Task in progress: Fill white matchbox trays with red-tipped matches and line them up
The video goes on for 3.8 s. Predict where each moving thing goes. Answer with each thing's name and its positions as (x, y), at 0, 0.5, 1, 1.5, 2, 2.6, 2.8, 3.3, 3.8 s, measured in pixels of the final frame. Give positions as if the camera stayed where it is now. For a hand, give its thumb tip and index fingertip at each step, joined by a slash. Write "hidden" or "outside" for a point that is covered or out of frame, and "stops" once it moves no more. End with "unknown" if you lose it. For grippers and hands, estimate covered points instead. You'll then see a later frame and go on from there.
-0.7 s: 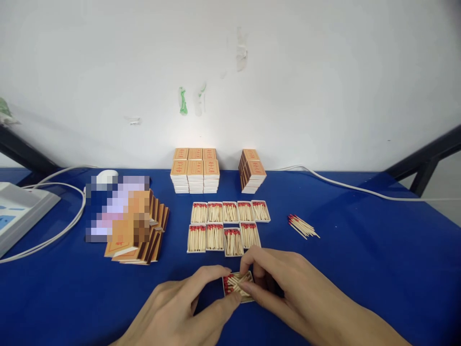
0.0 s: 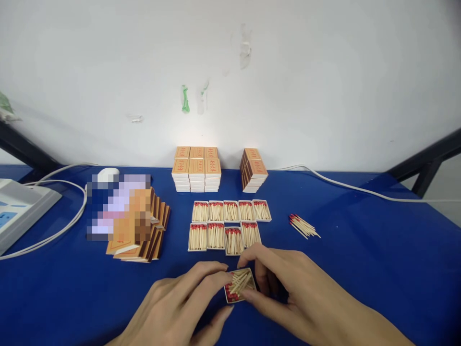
white matchbox tray filled with matches: (240, 285) (249, 300) (261, 302) (271, 237) (268, 233) stops
left hand: (225, 301)/(235, 279) (221, 295)/(231, 280) (217, 288)/(232, 278) (216, 289)/(229, 280) (216, 291)/(230, 283) (217, 288)/(230, 281) (217, 289)/(232, 281) (215, 291)/(230, 283) (213, 293)/(230, 288)
right hand: (242, 289)/(240, 279) outside/(259, 293) (273, 327)/(257, 287) (272, 252)/(274, 229) (271, 244)/(270, 223) (275, 246)/(266, 230) (274, 240)/(266, 221) (292, 218)/(305, 221) (292, 217)/(304, 231)

